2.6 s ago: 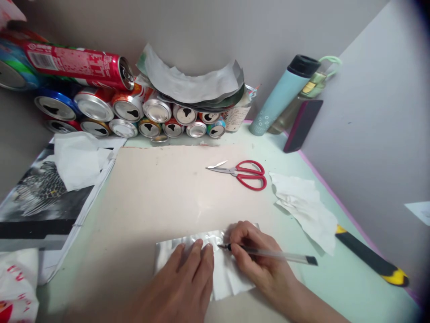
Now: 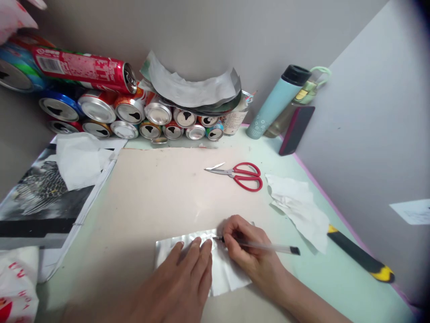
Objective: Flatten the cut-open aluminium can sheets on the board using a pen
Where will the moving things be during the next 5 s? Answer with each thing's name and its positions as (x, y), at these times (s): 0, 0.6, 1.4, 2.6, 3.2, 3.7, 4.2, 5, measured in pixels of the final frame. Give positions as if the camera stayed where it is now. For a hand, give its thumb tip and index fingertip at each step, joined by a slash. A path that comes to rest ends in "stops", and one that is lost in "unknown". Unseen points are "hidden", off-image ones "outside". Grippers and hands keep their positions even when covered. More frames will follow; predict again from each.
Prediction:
clear pen with black grip: (259, 245) (259, 246) (259, 249) (259, 254) (260, 235) (257, 247) (257, 247) (257, 250)
left hand: (205, 284)/(212, 260) (200, 285)/(212, 261) (200, 291)/(211, 267) (197, 296)/(210, 269) (204, 287)/(209, 264) (201, 286)/(209, 263) stops
right hand: (225, 233)/(230, 245) (226, 234)/(231, 247) (227, 236)/(232, 249) (225, 243)/(232, 254) (225, 229)/(233, 239) (222, 233)/(226, 243) (223, 234)/(226, 244) (221, 236)/(226, 248)

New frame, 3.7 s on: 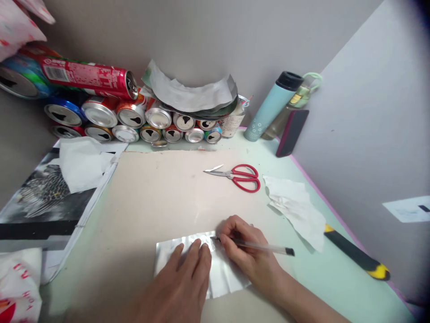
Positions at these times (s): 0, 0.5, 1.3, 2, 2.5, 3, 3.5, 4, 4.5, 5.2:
clear pen with black grip: (255, 246) (255, 246) (255, 249) (256, 251) (257, 252) (257, 254) (256, 250) (256, 217) (262, 220) (254, 246)
left hand: (201, 285)/(209, 263) (200, 284)/(210, 263) (201, 284)/(209, 263) (199, 288)/(210, 263) (200, 291)/(211, 264) (197, 295)/(210, 265) (199, 294)/(210, 266) (201, 288)/(210, 264) (201, 292)/(210, 267) (203, 286)/(210, 263)
right hand: (221, 233)/(225, 243) (222, 234)/(225, 244) (220, 236)/(225, 248) (221, 239)/(229, 251) (222, 240)/(230, 252) (222, 241)/(231, 255) (223, 243)/(232, 256) (250, 202)/(257, 217) (239, 216)/(245, 225) (218, 238)/(223, 245)

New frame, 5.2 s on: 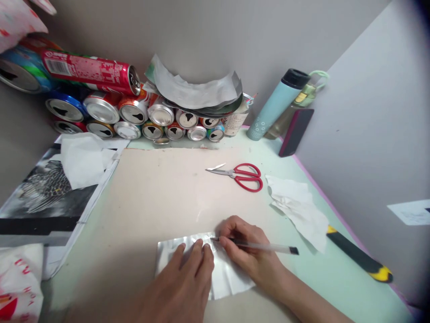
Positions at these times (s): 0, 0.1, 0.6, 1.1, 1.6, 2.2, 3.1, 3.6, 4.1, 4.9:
clear pen with black grip: (257, 246) (256, 247) (257, 249) (257, 249) (258, 250) (257, 252) (257, 254) (258, 254) (258, 257) (264, 226)
flat aluminium can sheet: (214, 266) (214, 266) (214, 266) (214, 266) (214, 266) (214, 266) (214, 266) (214, 266) (214, 266) (211, 277)
left hand: (204, 284)/(211, 262) (204, 281)/(211, 260) (205, 284)/(212, 263) (206, 283)/(212, 264) (201, 292)/(210, 267) (201, 288)/(211, 268) (202, 292)/(213, 268) (203, 291)/(213, 268) (195, 294)/(213, 267) (200, 257)/(200, 234)
right hand: (221, 237)/(225, 244) (220, 236)/(225, 245) (220, 238)/(226, 249) (220, 240)/(227, 249) (222, 241)/(229, 251) (219, 242)/(226, 251) (219, 243)/(227, 255) (222, 245)/(230, 256) (220, 248)/(231, 258) (239, 224)/(244, 233)

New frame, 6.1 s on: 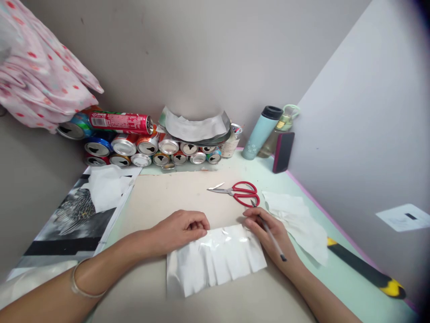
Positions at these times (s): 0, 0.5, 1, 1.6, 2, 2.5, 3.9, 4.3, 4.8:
clear pen with black grip: (269, 231) (268, 233) (268, 234) (270, 232) (271, 233) (270, 233) (309, 213) (307, 204) (295, 212)
left hand: (206, 233)/(208, 237) (197, 198)/(191, 214) (196, 196)/(198, 201) (198, 201)/(193, 210) (196, 199)/(204, 197) (200, 203)/(204, 202) (203, 206)/(206, 207) (204, 207)/(207, 209) (203, 206)/(209, 211)
right hand: (246, 218)/(246, 218) (244, 220)/(245, 219) (244, 220)/(245, 220) (246, 217)/(247, 218) (246, 218)/(247, 218) (247, 218)/(246, 219) (291, 202)/(284, 212) (291, 197)/(295, 210) (280, 209)/(271, 200)

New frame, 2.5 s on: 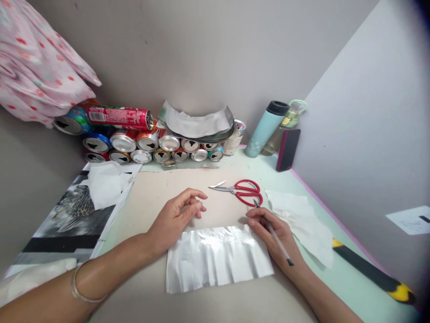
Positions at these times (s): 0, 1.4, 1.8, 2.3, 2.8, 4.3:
clear pen with black grip: (274, 234) (317, 214) (313, 204) (301, 212) (245, 255) (176, 170)
left hand: (201, 202)/(205, 201) (204, 205)/(207, 206) (205, 206)/(209, 208) (204, 205)/(211, 210) (233, 252)/(218, 271) (212, 232)/(201, 240)
right hand: (249, 218)/(249, 218) (297, 202)/(288, 212) (297, 197)/(300, 210) (285, 209)/(275, 200) (227, 268)/(210, 253) (183, 179)/(178, 181)

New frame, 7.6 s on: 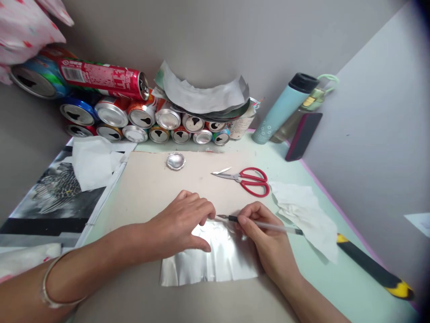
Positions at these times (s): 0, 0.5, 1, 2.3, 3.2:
clear pen with black grip: (261, 224) (262, 235) (260, 232) (257, 236) (257, 236)
left hand: (209, 254)/(209, 224) (213, 254)/(211, 228) (212, 250)/(211, 229) (214, 245)/(212, 228) (214, 245)/(211, 228)
right hand: (237, 214)/(244, 225) (231, 222)/(236, 231) (230, 225)/(234, 237) (226, 226)/(230, 239) (226, 228)/(231, 240)

